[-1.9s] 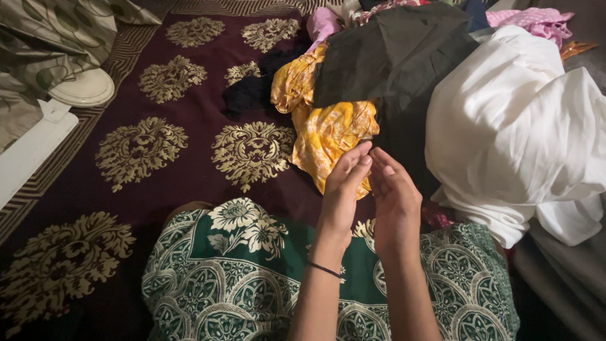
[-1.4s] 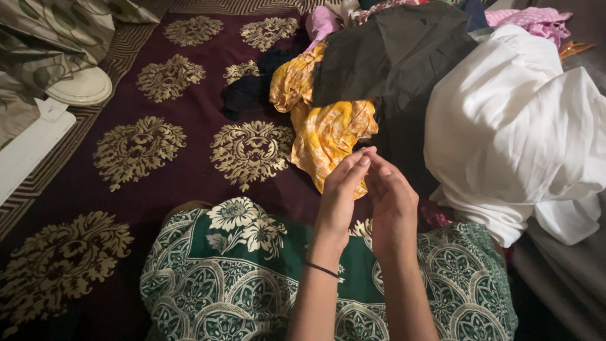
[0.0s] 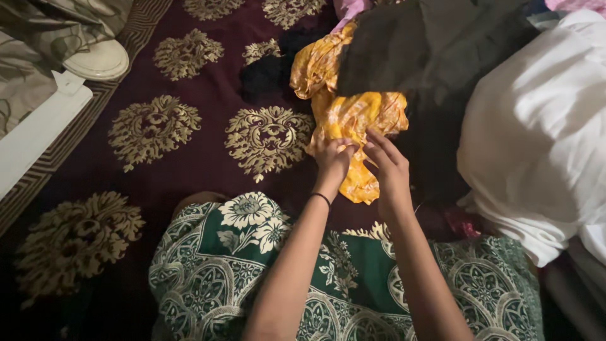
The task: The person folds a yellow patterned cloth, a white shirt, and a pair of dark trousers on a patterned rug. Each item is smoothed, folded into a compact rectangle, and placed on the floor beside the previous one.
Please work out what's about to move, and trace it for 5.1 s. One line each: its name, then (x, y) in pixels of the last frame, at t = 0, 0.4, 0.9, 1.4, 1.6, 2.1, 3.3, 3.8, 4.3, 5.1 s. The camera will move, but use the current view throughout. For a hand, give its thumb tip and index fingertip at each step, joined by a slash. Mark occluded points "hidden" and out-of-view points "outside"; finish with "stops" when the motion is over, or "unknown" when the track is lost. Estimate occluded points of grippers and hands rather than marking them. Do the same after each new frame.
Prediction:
yellow patterned cloth: (348, 118) (349, 119) (360, 130) (375, 159) (392, 159) (379, 206) (392, 130) (389, 141) (395, 157) (404, 138)
left hand: (356, 146)/(347, 141) (348, 148)/(353, 149) (363, 160)/(379, 154) (354, 167)/(343, 128) (344, 176)/(346, 146) (366, 160)/(375, 146) (352, 63)/(352, 35) (355, 85)/(349, 63) (342, 133)/(330, 109) (287, 82)/(286, 74)
right hand: (370, 147)/(367, 130) (372, 153)/(366, 137) (376, 157)/(382, 139) (414, 140)/(406, 131) (442, 135)/(436, 122) (384, 180)/(391, 120) (458, 124)/(468, 111) (486, 118)/(480, 90) (515, 113)/(514, 91) (549, 103)/(553, 79)

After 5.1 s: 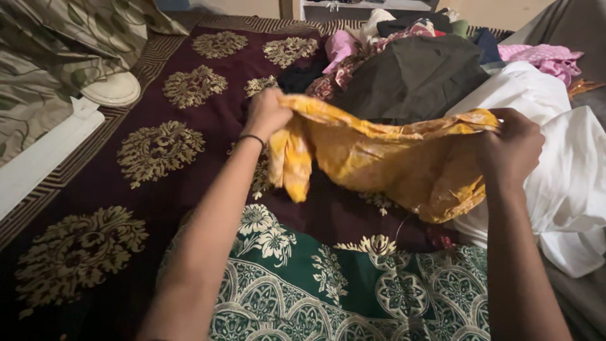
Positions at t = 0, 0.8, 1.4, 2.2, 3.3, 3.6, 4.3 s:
yellow patterned cloth: (383, 156) (321, 180) (300, 169) (294, 167) (299, 168) (299, 170) (301, 165)
left hand: (287, 109)/(286, 103) (284, 186)/(268, 176) (336, 190)/(341, 177) (340, 193)/(348, 167) (303, 159)/(298, 149) (301, 161)/(299, 152) (309, 160)/(323, 158)
right hand: (493, 129)/(494, 112) (390, 200)/(387, 183) (346, 194)/(354, 177) (336, 186)/(335, 164) (356, 188)/(355, 205) (358, 192)/(358, 204) (348, 195)/(349, 179)

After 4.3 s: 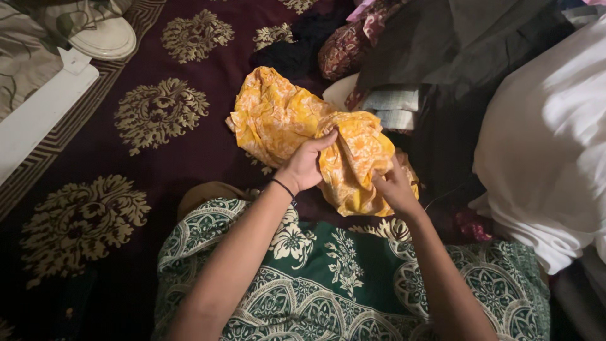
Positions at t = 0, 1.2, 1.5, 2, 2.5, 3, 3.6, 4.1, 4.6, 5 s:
yellow patterned cloth: (322, 137) (315, 142) (312, 145) (313, 147) (326, 151) (323, 147) (320, 153) (323, 154) (373, 182) (368, 185)
left hand: (333, 133)/(349, 131) (328, 152)/(307, 125) (355, 192)/(354, 166) (368, 207)/(363, 168) (387, 196)/(389, 181) (356, 158)/(372, 163) (348, 172)/(349, 151) (368, 180)/(360, 154) (364, 157)/(372, 148) (355, 170)/(355, 161)
right hand: (375, 174)/(377, 155) (373, 170)/(376, 154) (372, 188)/(385, 168) (373, 186)/(379, 182) (407, 165)/(410, 157) (376, 168)/(398, 138) (370, 188)/(390, 172) (365, 187)/(370, 167) (368, 185)/(391, 149) (352, 185)/(375, 156)

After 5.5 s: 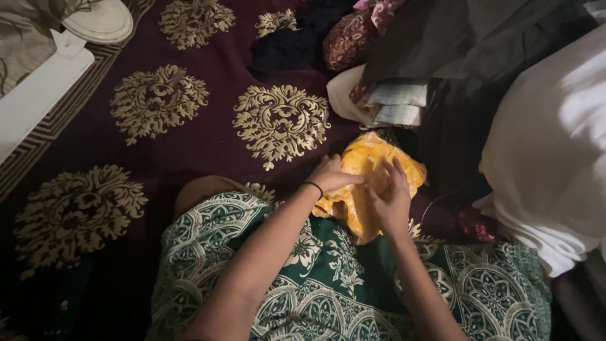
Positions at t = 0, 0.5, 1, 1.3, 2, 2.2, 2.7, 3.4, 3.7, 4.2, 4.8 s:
yellow patterned cloth: (371, 183) (372, 182) (314, 127) (235, 106) (203, 121) stops
white garment: (551, 153) (551, 153) (551, 153) (551, 153) (551, 153) (551, 153) (551, 153) (551, 153) (551, 153) (551, 153) outside
left hand: (364, 182)/(336, 155) (372, 172)/(374, 173) (299, 116)/(314, 111) (213, 96)/(230, 94) (175, 123)/(191, 117) (174, 126)/(190, 119) (177, 128)/(176, 117) (249, 97)/(240, 81) (328, 92)/(322, 75) (471, 106)/(458, 86) (575, 134)/(530, 96)
right hand: (368, 189)/(385, 161) (377, 178)/(409, 155) (351, 126)/(327, 124) (270, 103)/(257, 101) (217, 119)/(228, 99) (216, 125)/(230, 98) (223, 128)/(241, 102) (259, 111)/(260, 101) (326, 98)/(327, 89) (469, 112)/(479, 101) (601, 138)/outside

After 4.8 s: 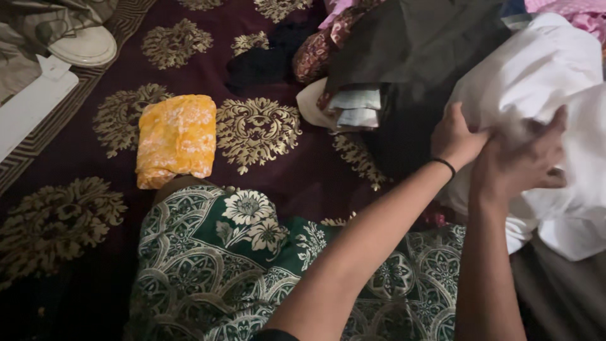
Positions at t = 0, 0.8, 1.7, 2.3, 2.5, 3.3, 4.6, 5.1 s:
white garment: (535, 128) (477, 141) (361, 162) (367, 182) (372, 182) (363, 187) (324, 167) (324, 171)
left hand: (496, 129)/(460, 100) (394, 112)/(396, 118) (258, 124)/(265, 113) (335, 163)/(339, 141) (346, 171)/(351, 165) (322, 164)/(333, 170) (343, 211)/(350, 195) (303, 159)/(289, 140)
right hand: (506, 128)/(565, 108) (391, 134)/(404, 125) (327, 157)/(347, 133) (304, 195)/(343, 148) (341, 190)/(362, 162) (356, 191)/(358, 172) (349, 193)/(355, 178) (344, 197)/(350, 183)

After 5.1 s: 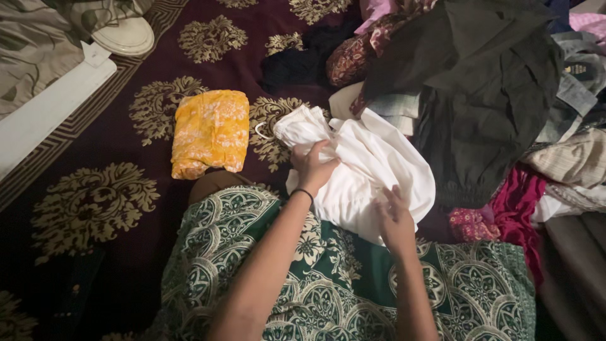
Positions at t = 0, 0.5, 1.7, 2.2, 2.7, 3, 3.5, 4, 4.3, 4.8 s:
white garment: (360, 175) (362, 170) (364, 182) (363, 183) (362, 182) (363, 182) (366, 182) (365, 183) (364, 184) (379, 167)
left hand: (337, 161)/(326, 142) (369, 165)/(368, 138) (365, 173)/(366, 172) (356, 170)/(367, 151) (365, 167)/(358, 171) (360, 180)/(361, 175) (277, 115)/(274, 110) (376, 178)/(395, 142) (370, 184)/(373, 170) (391, 124)/(391, 99)
right hand: (378, 202)/(384, 190) (379, 199)/(387, 187) (387, 211)/(396, 185) (381, 216)/(382, 206) (385, 216)/(384, 202) (387, 214)/(386, 199) (388, 214)/(387, 201) (383, 218)/(385, 204) (384, 216)/(384, 197) (421, 168)/(421, 139)

